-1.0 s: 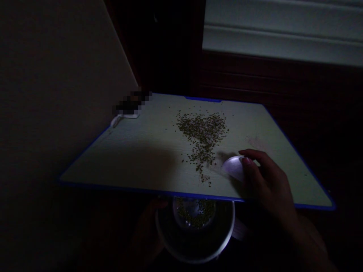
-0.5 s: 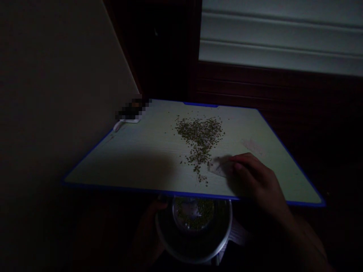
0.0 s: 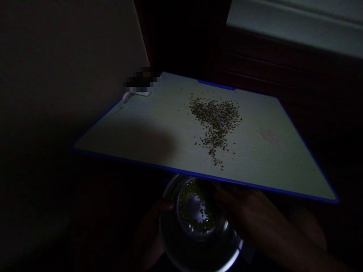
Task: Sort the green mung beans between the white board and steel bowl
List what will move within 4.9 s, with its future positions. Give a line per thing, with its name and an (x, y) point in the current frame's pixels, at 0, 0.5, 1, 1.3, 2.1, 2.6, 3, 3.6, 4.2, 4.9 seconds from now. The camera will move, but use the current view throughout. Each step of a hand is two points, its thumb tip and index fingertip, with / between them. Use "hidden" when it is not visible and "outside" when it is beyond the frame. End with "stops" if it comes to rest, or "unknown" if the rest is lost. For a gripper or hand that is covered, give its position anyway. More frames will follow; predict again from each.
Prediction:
left hand: (177, 195)/(184, 194) (181, 206)/(184, 203) (180, 207)/(185, 205) (179, 204)/(178, 205) (181, 205)/(183, 207) (182, 205)/(188, 204) (183, 203)/(191, 201) (182, 205)/(188, 206) (182, 203)/(189, 203) (180, 206)/(187, 208)
right hand: (227, 208)/(213, 207) (216, 225)/(215, 215) (221, 220)/(215, 213) (264, 142)/(267, 141) (227, 215)/(223, 211) (223, 218)/(219, 208) (226, 218)/(219, 212) (220, 221)/(216, 209) (229, 211)/(222, 210) (223, 209)/(221, 202)

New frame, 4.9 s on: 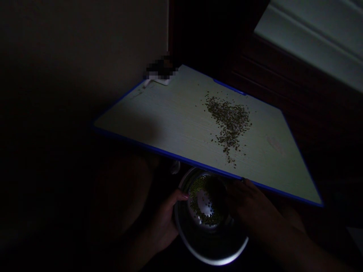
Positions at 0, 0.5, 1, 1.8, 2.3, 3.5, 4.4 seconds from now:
right hand: (223, 204)/(223, 197) (225, 202)/(222, 195) (239, 204)/(226, 203) (223, 207)/(222, 198) (225, 205)/(222, 199) (223, 203)/(219, 195) (224, 204)/(221, 196)

